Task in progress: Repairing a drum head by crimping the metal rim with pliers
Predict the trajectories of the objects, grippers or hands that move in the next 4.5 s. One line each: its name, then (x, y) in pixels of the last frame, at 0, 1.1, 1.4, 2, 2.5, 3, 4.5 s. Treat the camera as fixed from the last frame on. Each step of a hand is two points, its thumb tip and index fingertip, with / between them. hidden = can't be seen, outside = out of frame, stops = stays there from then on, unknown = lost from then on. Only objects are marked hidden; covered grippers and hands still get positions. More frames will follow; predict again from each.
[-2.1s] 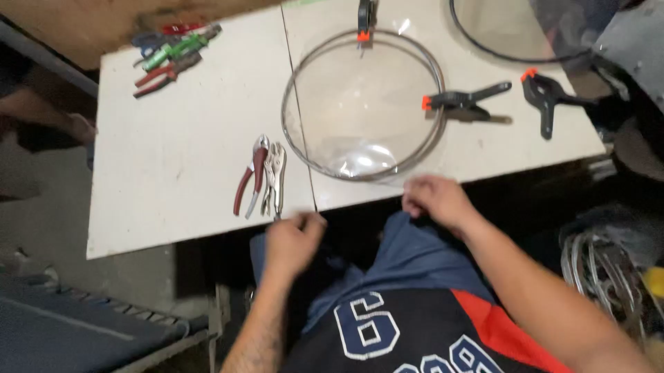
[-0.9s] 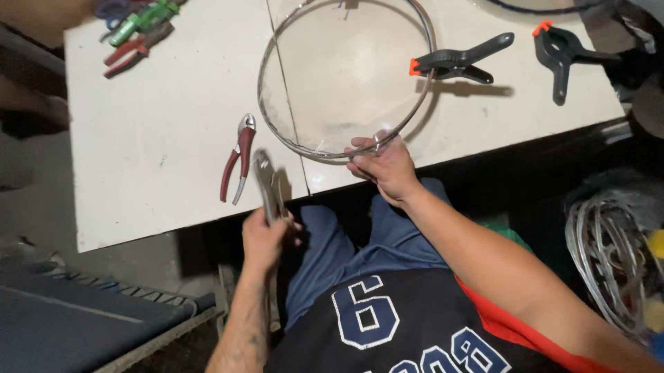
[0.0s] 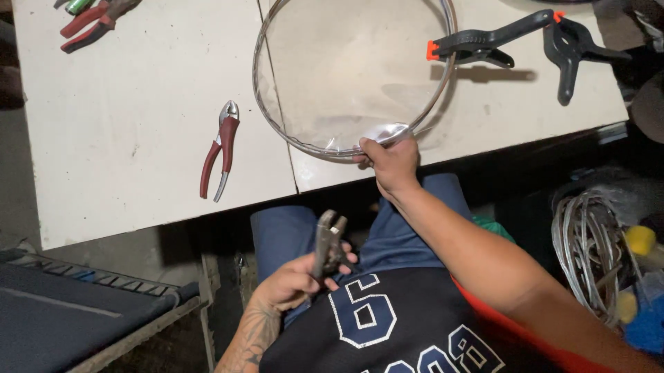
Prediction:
silver locking pliers: (328, 251) (350, 209) (350, 198) (351, 197) (351, 195) (352, 203) (345, 202)
left hand: (316, 292)/(346, 249) (360, 258)/(364, 219) (361, 242)/(362, 211) (358, 243)/(363, 210) (361, 241)/(367, 220) (361, 249)/(365, 231) (349, 253)/(355, 225)
right hand: (360, 139)/(369, 146) (355, 137)/(368, 134) (358, 140)/(373, 130) (359, 142)/(372, 132) (358, 140)/(377, 136) (362, 159)/(375, 151) (355, 149)/(380, 149)

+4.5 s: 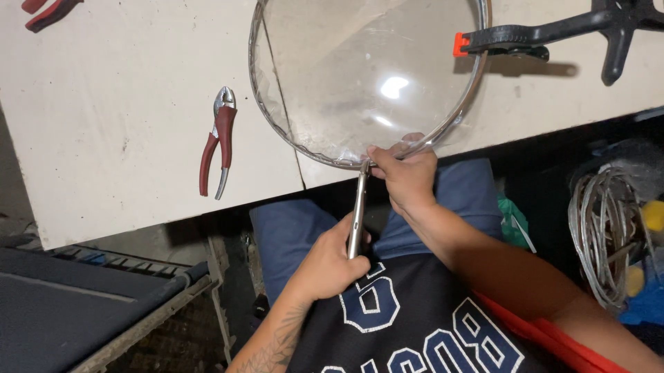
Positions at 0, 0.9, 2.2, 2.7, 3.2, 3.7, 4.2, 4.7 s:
clear drum head with metal rim and attached clamps: (368, 58) (370, 55) (379, 51) (375, 48) (374, 42) (380, 55) stops
silver locking pliers: (359, 211) (359, 208) (365, 205) (363, 200) (364, 198) (361, 218) stops
dark red-handled slip-joint pliers: (220, 139) (220, 139) (220, 139) (225, 139) (278, 221) (306, 228) stops
left hand: (364, 264)/(369, 230) (368, 258)/(373, 240) (295, 181)/(293, 209) (236, 161)/(215, 146) (298, 224)/(303, 224) (312, 251)/(328, 235) (308, 249)/(325, 232) (306, 248)/(310, 253)
right hand: (368, 146)/(395, 144) (368, 147)/(388, 145) (358, 286)/(345, 274) (344, 264)/(348, 266) (346, 279)/(349, 278) (339, 296)/(342, 298) (340, 301)/(343, 302) (335, 298)/(338, 300)

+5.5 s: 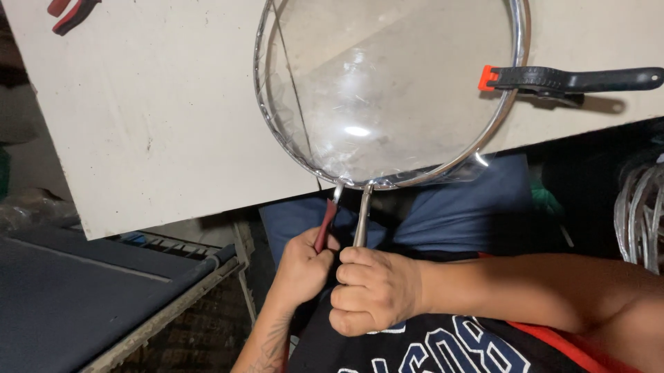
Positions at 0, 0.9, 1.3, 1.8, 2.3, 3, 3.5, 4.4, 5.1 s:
clear drum head with metal rim and attached clamps: (389, 62) (390, 62) (391, 60) (390, 67) (397, 65) (407, 66) (417, 54) stops
silver locking pliers: (361, 233) (361, 232) (362, 232) (381, 257) (379, 252) (384, 258) (388, 238) stops
dark red-handled slip-joint pliers: (326, 225) (338, 226) (341, 226) (339, 229) (344, 227) (346, 224) (350, 213) (341, 211) (350, 211)
left hand: (323, 255)/(335, 253) (347, 249)/(351, 248) (348, 253)/(336, 259) (340, 243)/(349, 236) (346, 243)/(355, 228) (347, 233)/(358, 227) (353, 224)/(355, 220) (343, 223)/(336, 225) (350, 219)/(356, 216)
right hand: (334, 313)/(339, 311) (333, 307)/(336, 309) (335, 310)/(338, 308) (360, 349)/(380, 346) (361, 345)/(369, 343) (362, 347)/(382, 341) (372, 329)/(376, 327) (373, 334)/(378, 334) (366, 319)/(375, 332)

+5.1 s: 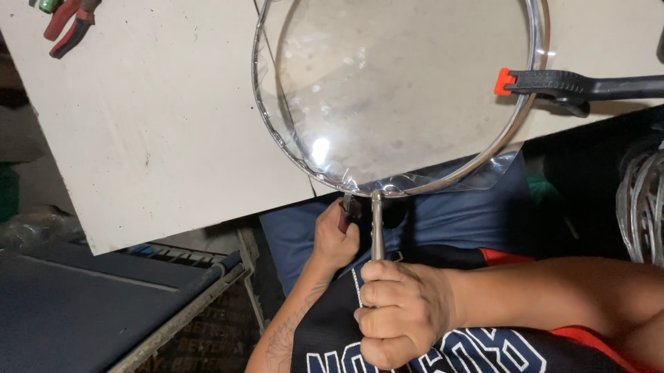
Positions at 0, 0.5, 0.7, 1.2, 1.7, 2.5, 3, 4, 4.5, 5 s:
clear drum head with metal rim and attached clamps: (395, 64) (394, 65) (391, 66) (388, 66) (392, 61) (396, 59) (394, 57) (378, 60) (321, 81) (315, 79)
silver locking pliers: (378, 247) (373, 247) (370, 248) (366, 246) (364, 237) (355, 225) (351, 247) (261, 192) stops
dark red-handled slip-joint pliers: (344, 218) (346, 217) (350, 215) (348, 220) (292, 217) (235, 178) stops
left hand: (347, 224)/(352, 221) (350, 225)/(359, 205) (352, 227)/(354, 223) (349, 228)/(352, 229) (300, 238)/(297, 217) (351, 217)/(368, 241) (349, 268)/(379, 241) (275, 205)/(283, 159) stops
right hand: (359, 327)/(370, 339) (354, 318)/(364, 335) (351, 320)/(359, 336) (349, 325)/(356, 333) (347, 321)/(353, 314) (341, 286)/(334, 293) (483, 161)/(481, 162) (447, 163)/(458, 149) (421, 204)/(483, 174) (411, 190)/(429, 171)

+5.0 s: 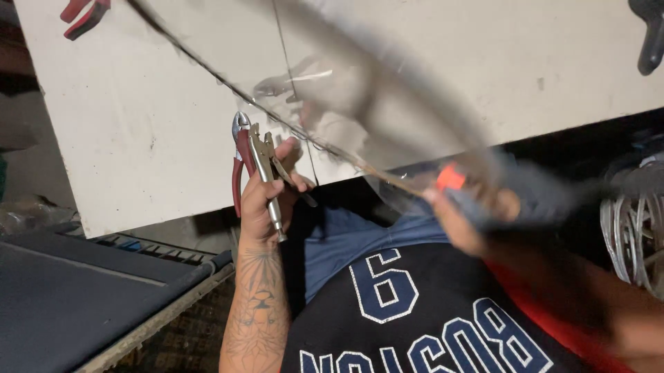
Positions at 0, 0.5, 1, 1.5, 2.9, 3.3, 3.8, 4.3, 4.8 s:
clear drum head with metal rim and attached clamps: (327, 67) (395, 45) (385, 50) (385, 52) (387, 57) (387, 56) (387, 54) (387, 57) (385, 61)
silver locking pliers: (269, 174) (272, 162) (272, 144) (273, 148) (340, 229) (378, 224) (390, 212) stops
left hand: (283, 189)/(288, 145) (289, 180)/(260, 146) (288, 164)/(256, 136) (299, 172)/(245, 138) (361, 277)/(357, 229) (387, 273)/(386, 227) (400, 255)/(400, 217) (402, 250)/(400, 210) (396, 250)/(400, 230)
right hand: (411, 176)/(429, 159) (455, 95)/(476, 76) (469, 99)/(468, 88) (418, 172)/(427, 130) (400, 148)/(411, 138) (400, 147)/(414, 136) (394, 141)/(407, 133) (393, 144)/(401, 136) (392, 149)/(401, 140)

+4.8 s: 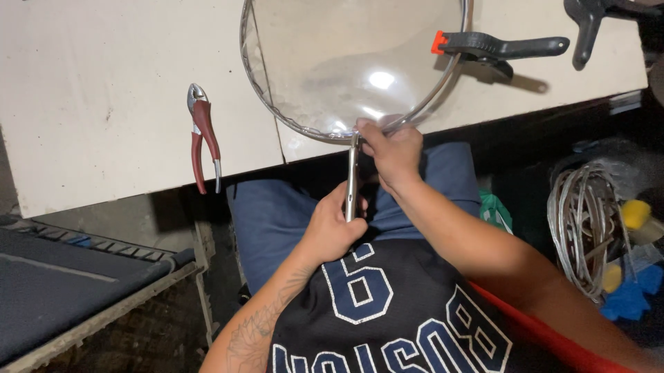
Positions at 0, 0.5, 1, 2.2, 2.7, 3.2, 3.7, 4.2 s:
clear drum head with metal rim and attached clamps: (354, 41) (346, 41) (348, 43) (346, 43) (345, 41) (346, 36) (348, 34) (345, 30)
silver locking pliers: (352, 183) (333, 188) (335, 187) (328, 187) (327, 180) (328, 173) stops
dark red-handled slip-joint pliers: (203, 136) (203, 136) (203, 136) (203, 136) (203, 136) (206, 128) (269, 188) (292, 191)
left hand: (359, 223)/(364, 203) (340, 230)/(346, 209) (343, 229)/(348, 207) (343, 211)/(340, 206) (335, 188)/(324, 213) (227, 145)/(199, 145) (282, 204)/(278, 220) (292, 218)/(309, 203)
right hand: (359, 125)/(367, 119) (352, 135)/(352, 155) (355, 135)/(360, 141) (347, 243)/(327, 238) (320, 240)/(295, 247) (307, 239)/(313, 239) (308, 233)/(316, 237) (309, 239)/(315, 244)

